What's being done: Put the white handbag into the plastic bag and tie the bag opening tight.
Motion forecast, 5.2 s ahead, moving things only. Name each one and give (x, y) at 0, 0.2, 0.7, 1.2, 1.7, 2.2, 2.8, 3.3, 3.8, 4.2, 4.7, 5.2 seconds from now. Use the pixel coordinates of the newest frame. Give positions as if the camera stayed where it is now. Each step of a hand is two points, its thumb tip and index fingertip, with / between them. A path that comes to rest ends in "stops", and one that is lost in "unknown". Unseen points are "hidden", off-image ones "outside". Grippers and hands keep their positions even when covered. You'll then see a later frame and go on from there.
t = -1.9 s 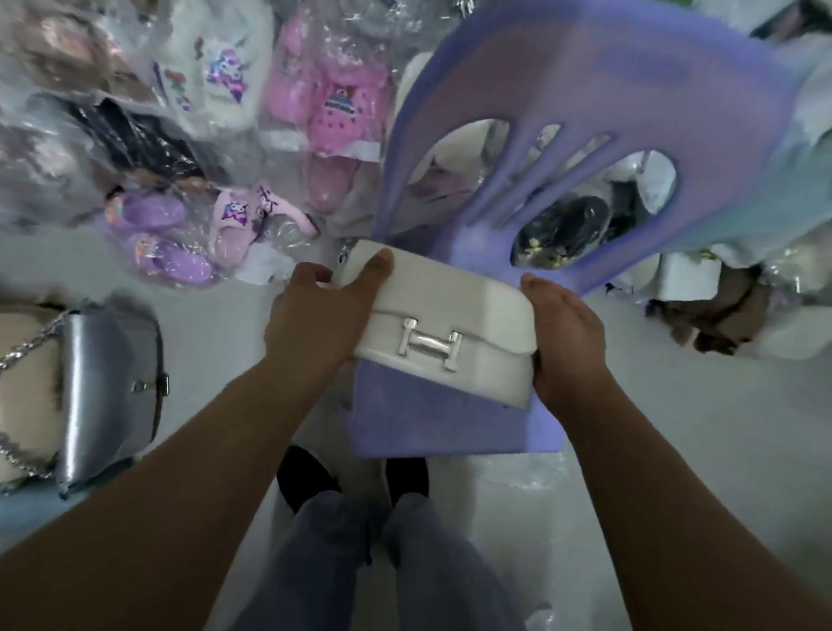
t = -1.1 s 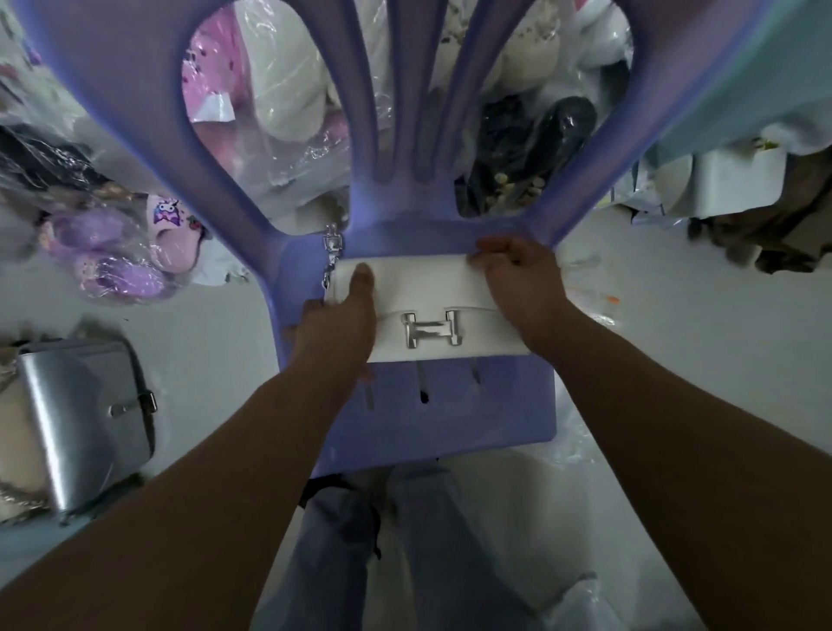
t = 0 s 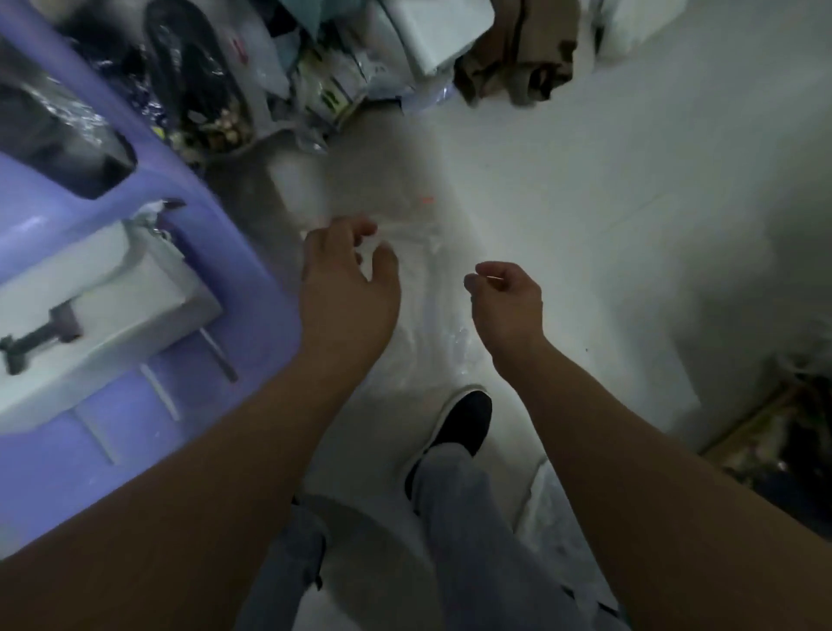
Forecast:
white handbag: (91, 325) (91, 325) (91, 325) (91, 325) (91, 325) (91, 325) (91, 325) (91, 325) (91, 325) (108, 309) (41, 372) (54, 371)
frosted clear plastic bag: (416, 323) (416, 323) (416, 323) (407, 305) (437, 294) (394, 152) hidden hidden hidden hidden outside hidden
left hand: (382, 245)/(373, 229) (417, 270)/(408, 261) (392, 313)/(382, 306) (378, 324)/(381, 330) (403, 301)/(382, 316) (359, 167)/(326, 163) outside outside outside outside outside outside
right hand: (469, 278)/(473, 266) (455, 280)/(462, 270) (409, 317)/(425, 302) (383, 331)/(394, 317) (425, 312)/(431, 322) (443, 154)/(459, 181) outside outside outside (79, 410)/outside outside (19, 461)/outside

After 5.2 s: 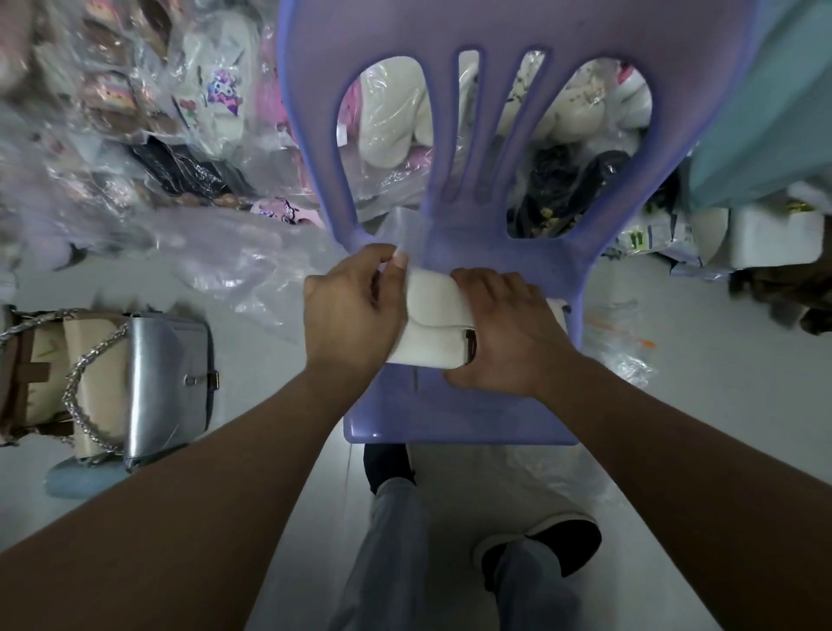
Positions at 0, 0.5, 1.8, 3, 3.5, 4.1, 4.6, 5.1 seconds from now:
white handbag: (442, 320) (485, 305) (451, 275) (458, 268) (462, 233) (447, 252) (448, 251) (461, 248)
frosted clear plastic bag: (266, 267) (323, 240) (402, 213) (475, 228) (465, 224) (447, 226) (456, 246) (481, 254)
left hand: (390, 253)/(397, 262) (479, 284)/(479, 263) (387, 287)/(389, 287) (392, 261)/(429, 293) (414, 275)/(436, 278) (402, 253)/(400, 280) (394, 219)/(454, 244) (409, 217)/(433, 266)
right hand: (445, 368)/(458, 269) (448, 318)/(498, 246) (512, 290)/(508, 308) (525, 274)/(505, 293) (519, 251)/(495, 255) (493, 244)/(478, 258) (531, 189)/(481, 235) (552, 194)/(556, 214)

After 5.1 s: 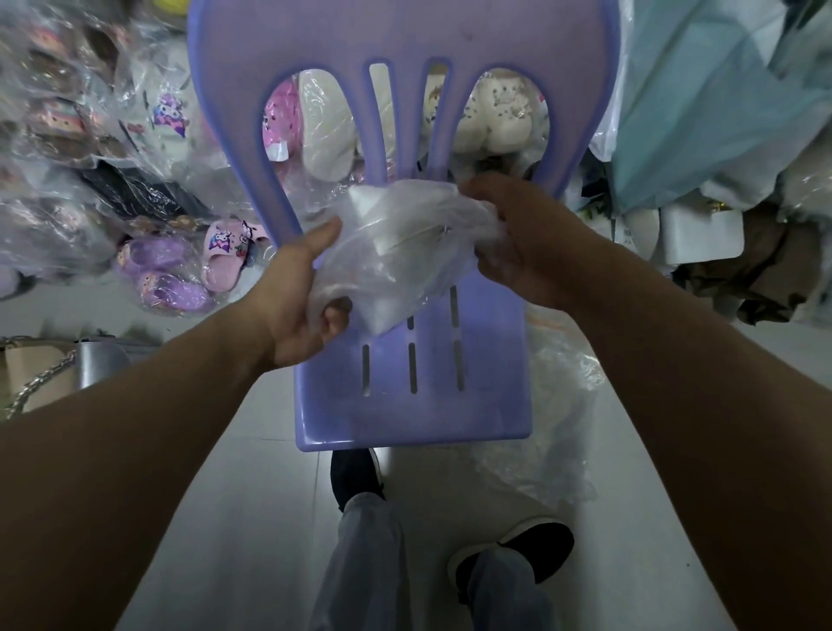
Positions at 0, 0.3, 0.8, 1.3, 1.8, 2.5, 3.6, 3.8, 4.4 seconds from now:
white handbag: (400, 250) (394, 223) (399, 218) (407, 212) (466, 212) (436, 245) (432, 249) (432, 252) (432, 262)
frosted clear plastic bag: (403, 247) (401, 223) (401, 196) (414, 184) (462, 178) (420, 224) (421, 231) (422, 238) (425, 251)
left hand: (334, 215)/(358, 260) (325, 201)/(338, 216) (317, 182)/(315, 182) (291, 119)/(280, 101) (482, 146)/(470, 65) (495, 188)/(458, 194) (476, 195)/(463, 201) (473, 198)/(452, 211) (485, 205)/(476, 216)
right hand: (462, 188)/(467, 206) (472, 168)/(475, 180) (496, 176)/(483, 162) (521, 159)/(526, 146) (537, 147)/(530, 170) (532, 177)/(524, 199) (507, 202)/(504, 203) (500, 207)/(500, 209) (505, 213)/(506, 215)

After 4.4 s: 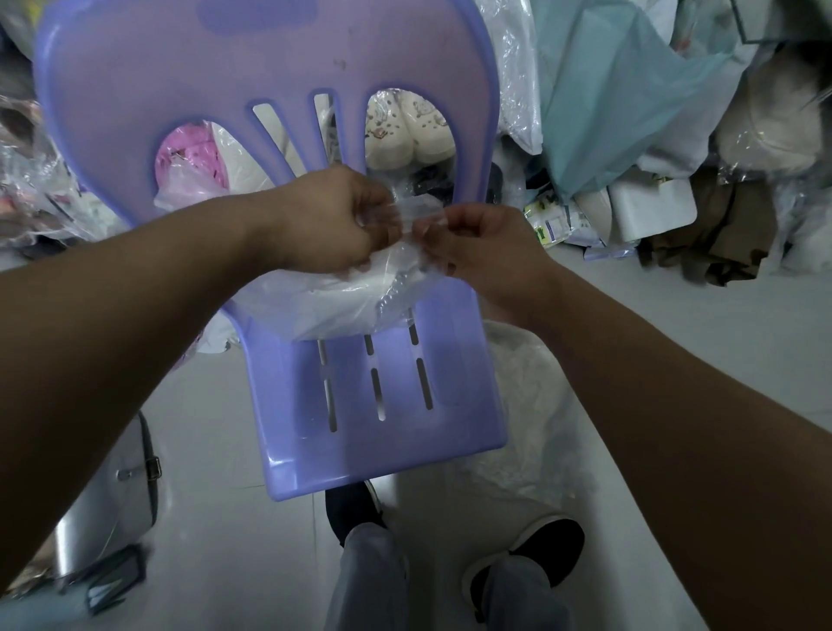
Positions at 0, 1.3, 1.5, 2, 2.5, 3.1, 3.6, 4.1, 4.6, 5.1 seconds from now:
white handbag: (354, 294) (340, 282) (335, 275) (327, 285) (323, 287) (330, 293) (331, 290) (328, 290) (318, 283) (311, 288)
frosted clear plastic bag: (345, 284) (322, 271) (320, 262) (311, 269) (308, 275) (318, 280) (319, 280) (314, 281) (298, 271) (293, 275)
left hand: (397, 227)/(390, 240) (362, 232)/(348, 223) (342, 222)/(333, 214) (341, 247)/(324, 230) (342, 248)/(327, 234) (346, 245)/(339, 237) (350, 246)/(342, 236) (333, 246)/(324, 234) (313, 242)/(301, 221) (306, 236)/(305, 227)
right hand: (419, 231)/(420, 234) (377, 222)/(391, 233) (373, 224)/(385, 230) (357, 228)/(385, 238) (354, 233)/(387, 245) (363, 239)/(382, 253) (359, 234)/(376, 241) (347, 235)/(355, 236) (325, 231)/(334, 228) (322, 233)/(321, 231)

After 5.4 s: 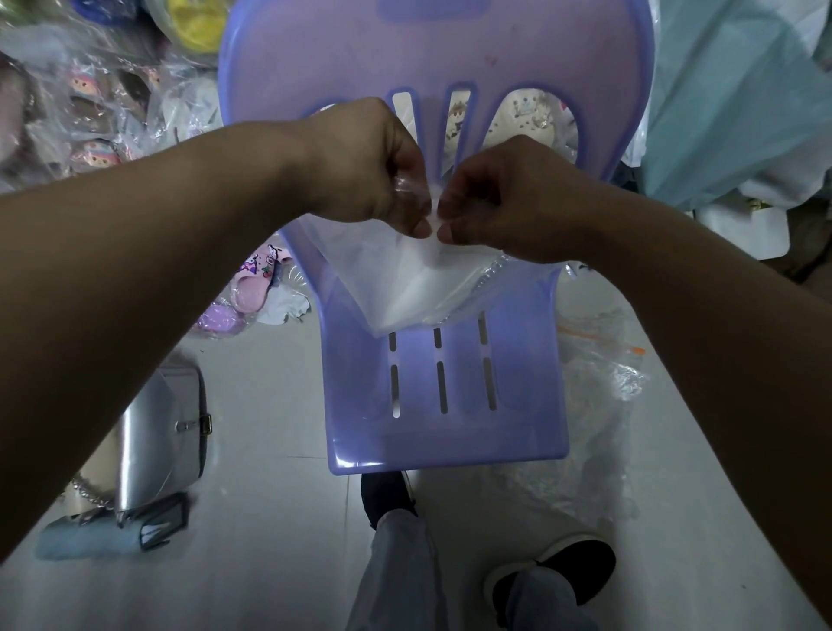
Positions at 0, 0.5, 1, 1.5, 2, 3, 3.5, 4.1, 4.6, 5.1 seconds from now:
frosted clear plastic bag: (411, 263) (415, 266) (417, 266) (421, 263) (423, 260) (425, 266) (427, 266) (431, 269) (422, 266) (408, 268)
left hand: (431, 232)/(419, 213) (431, 240)/(421, 218) (437, 226)/(426, 216) (438, 227)/(428, 214) (441, 230)/(428, 213) (446, 228)/(440, 221) (449, 227)/(438, 217) (454, 220)/(435, 211) (426, 224)/(410, 225) (407, 236)/(399, 220)
right hand: (440, 232)/(446, 218) (441, 234)/(446, 229) (446, 230)/(447, 224) (449, 226)/(452, 220) (447, 227)/(446, 213) (455, 222)/(452, 225) (471, 219)/(464, 221) (469, 218)/(468, 224) (448, 218)/(455, 221) (423, 229)/(423, 230)

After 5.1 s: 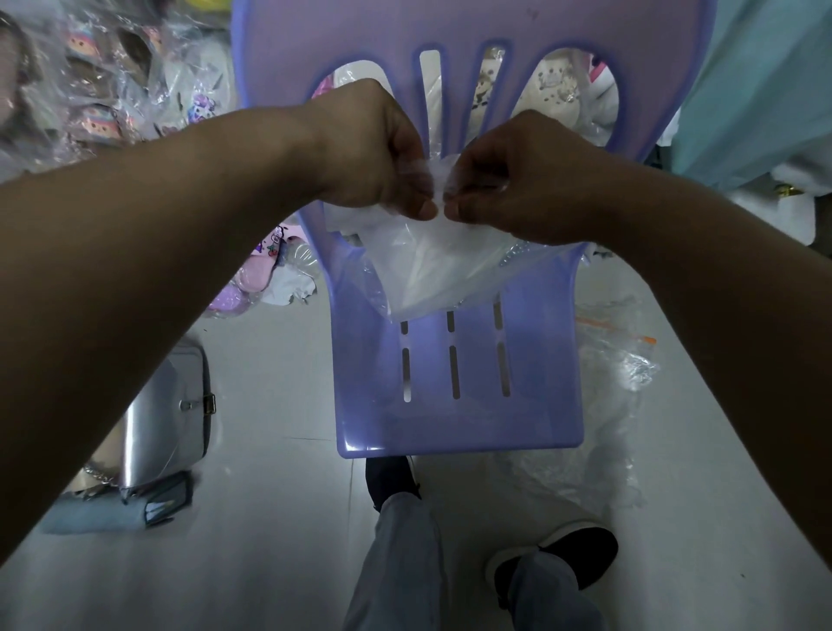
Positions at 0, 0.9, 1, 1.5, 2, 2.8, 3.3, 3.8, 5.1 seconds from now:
white handbag: (439, 258) (435, 261) (435, 261) (437, 259) (440, 254) (434, 252) (419, 255) (428, 257) (509, 314)
frosted clear plastic bag: (432, 245) (430, 249) (430, 250) (432, 248) (437, 238) (427, 235) (412, 238) (422, 240) (507, 344)
left hand: (431, 210)/(423, 192) (427, 190)/(422, 193) (429, 196)/(422, 194) (440, 193)/(431, 191) (435, 196)/(409, 186) (402, 204)/(388, 188) (380, 208)/(356, 194) (390, 197)/(382, 194) (453, 273)/(438, 300)
right hand: (450, 202)/(450, 203) (449, 189)/(454, 193) (447, 192)/(454, 197) (448, 188)/(451, 192) (473, 184)/(471, 187) (422, 183)/(422, 181) (398, 194)/(399, 191) (410, 189)/(419, 198) (542, 251)/(568, 267)

